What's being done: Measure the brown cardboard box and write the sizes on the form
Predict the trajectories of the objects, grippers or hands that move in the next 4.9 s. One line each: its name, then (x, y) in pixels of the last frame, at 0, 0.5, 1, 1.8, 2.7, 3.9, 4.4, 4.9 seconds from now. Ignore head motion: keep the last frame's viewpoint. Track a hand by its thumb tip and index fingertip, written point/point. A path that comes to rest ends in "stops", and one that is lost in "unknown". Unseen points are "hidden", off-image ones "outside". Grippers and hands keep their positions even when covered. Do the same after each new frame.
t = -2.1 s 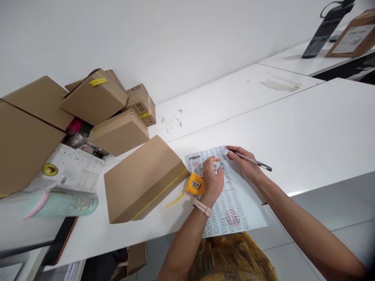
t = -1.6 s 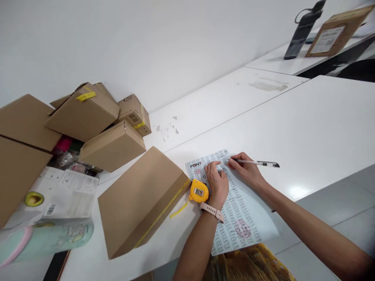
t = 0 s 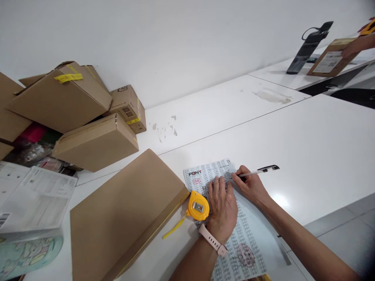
black and clear pen: (255, 172) (256, 171) (256, 171) (258, 171) (257, 171) (258, 171) (258, 171) (257, 184)
left hand: (228, 193)/(230, 180) (228, 192)/(230, 181) (228, 192)/(230, 181) (228, 191)/(229, 181) (228, 192)/(229, 181) (228, 191)/(229, 182) (228, 191)/(229, 181) (234, 195)/(238, 184)
right hand: (231, 174)/(238, 180) (232, 173)/(239, 179) (232, 173)/(239, 179) (233, 173)/(240, 179) (233, 173)/(240, 179) (233, 173)/(241, 179) (234, 172)/(242, 179) (244, 169)/(240, 164)

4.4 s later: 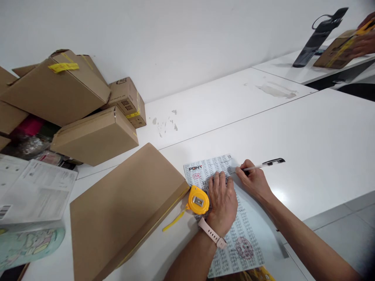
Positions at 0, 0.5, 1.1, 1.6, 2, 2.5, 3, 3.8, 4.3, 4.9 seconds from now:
brown cardboard box with yellow tape: (126, 211) (126, 211) (126, 211) (126, 211) (126, 211) (107, 242) (199, 211) (194, 201) (195, 209) (195, 209)
yellow tape measure: (198, 201) (198, 201) (202, 198) outside outside outside (111, 215) (100, 208) (101, 212) (99, 216)
black and clear pen: (260, 165) (259, 180) (261, 223) stops
left hand: (229, 186)/(230, 176) (235, 190)/(238, 179) (214, 206)/(197, 186) outside outside outside (94, 218)/(119, 186) (84, 209)/(109, 190) (81, 220)/(108, 195) (81, 223)/(109, 199)
right hand: (235, 167)/(242, 174) (245, 164)/(241, 159) (269, 209)/(257, 194) outside (153, 157)/(156, 163) (173, 139)/(172, 150) (233, 146)/(235, 156) (218, 150)/(221, 153) (216, 149)/(217, 146) (216, 149)/(216, 149)

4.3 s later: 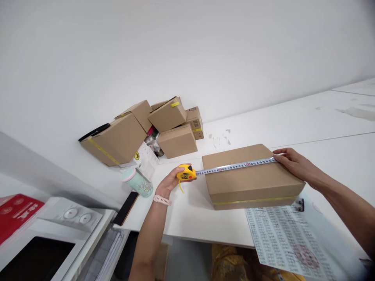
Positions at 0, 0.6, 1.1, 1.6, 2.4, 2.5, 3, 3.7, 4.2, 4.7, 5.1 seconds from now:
yellow tape measure: (186, 173) (186, 174) (228, 252) (294, 239) (209, 229) (208, 220) (205, 198) (235, 239) (227, 238) (240, 247) (273, 267)
left hand: (185, 168)/(192, 165) (185, 169)/(192, 167) (235, 271)/(244, 226) (308, 234)/(295, 224) (218, 229)/(207, 205) (212, 220)/(205, 202) (215, 205)/(206, 181) (231, 228)/(250, 226) (225, 227)/(246, 228) (252, 267)/(253, 236) outside/(251, 210)
right hand: (272, 155)/(273, 155) (272, 154)/(272, 157) (273, 138)/(273, 144) (234, 148)/(238, 151) (308, 158)/(292, 152) (303, 174)/(288, 162) (272, 144)/(269, 151) (252, 145)/(241, 142) (249, 153)/(235, 148) (252, 139)/(247, 135) (306, 232)/(288, 216)

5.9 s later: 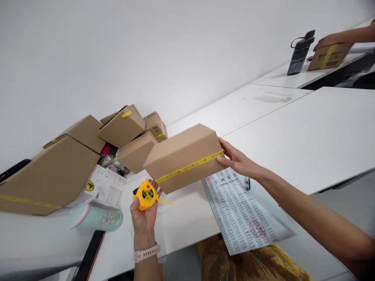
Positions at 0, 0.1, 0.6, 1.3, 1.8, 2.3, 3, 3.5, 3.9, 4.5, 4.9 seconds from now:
yellow tape measure: (146, 195) (154, 198) (164, 167) (173, 162) stops
black and clear pen: (248, 181) (248, 181) (247, 174) (273, 164) (261, 165) (259, 162) stops
left hand: (139, 195)/(148, 183) (148, 195)/(154, 185) (176, 170)/(161, 158) (261, 203)/(248, 182) (261, 201)/(246, 179) stops
right hand: (218, 157)/(212, 137) (216, 162)/(213, 142) (240, 164)/(246, 161) (261, 152)/(254, 159) (237, 164)/(240, 166) (237, 166)/(246, 171) stops

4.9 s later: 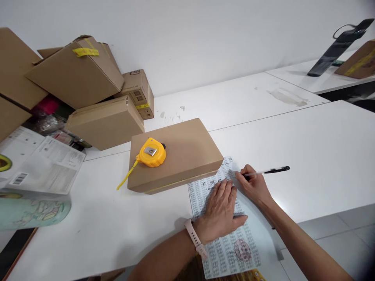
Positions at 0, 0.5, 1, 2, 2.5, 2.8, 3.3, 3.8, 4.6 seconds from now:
yellow tape measure: (152, 153) (152, 153) (152, 153) (152, 153) (152, 153) (152, 153) (152, 153) (153, 154) (144, 172)
black and clear pen: (262, 173) (262, 172) (262, 172) (261, 172) (263, 172) (262, 171) (279, 179) (229, 207) (229, 207)
left hand: (251, 218)/(236, 188) (250, 218)/(237, 188) (250, 218)/(236, 188) (249, 218)/(236, 188) (249, 218)/(236, 188) (249, 217)/(236, 188) (250, 218)/(237, 188) (164, 166)/(146, 151) (116, 181)/(140, 165)
right hand: (234, 172)/(243, 179) (234, 171)/(243, 179) (233, 171)/(243, 179) (235, 172)/(243, 179) (236, 172)/(243, 178) (236, 172)/(243, 178) (241, 168)/(245, 171) (251, 173)/(242, 160) (192, 161)/(205, 168)

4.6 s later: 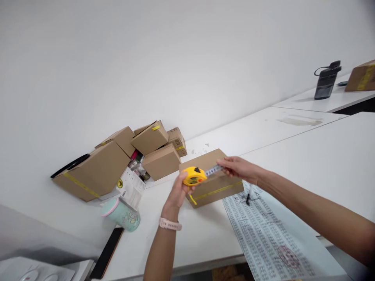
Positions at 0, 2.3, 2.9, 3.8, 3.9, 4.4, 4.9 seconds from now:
brown cardboard box with yellow tape: (212, 180) (212, 180) (212, 180) (209, 171) stops
yellow tape measure: (194, 176) (220, 196) (230, 203) (170, 191) (173, 190) (225, 220) (238, 235)
left hand: (188, 171)/(193, 171) (209, 189)/(220, 189) (217, 192)/(227, 193) (169, 190)/(173, 184) (171, 186)/(173, 183) (224, 220)/(217, 204) (237, 237)/(232, 215)

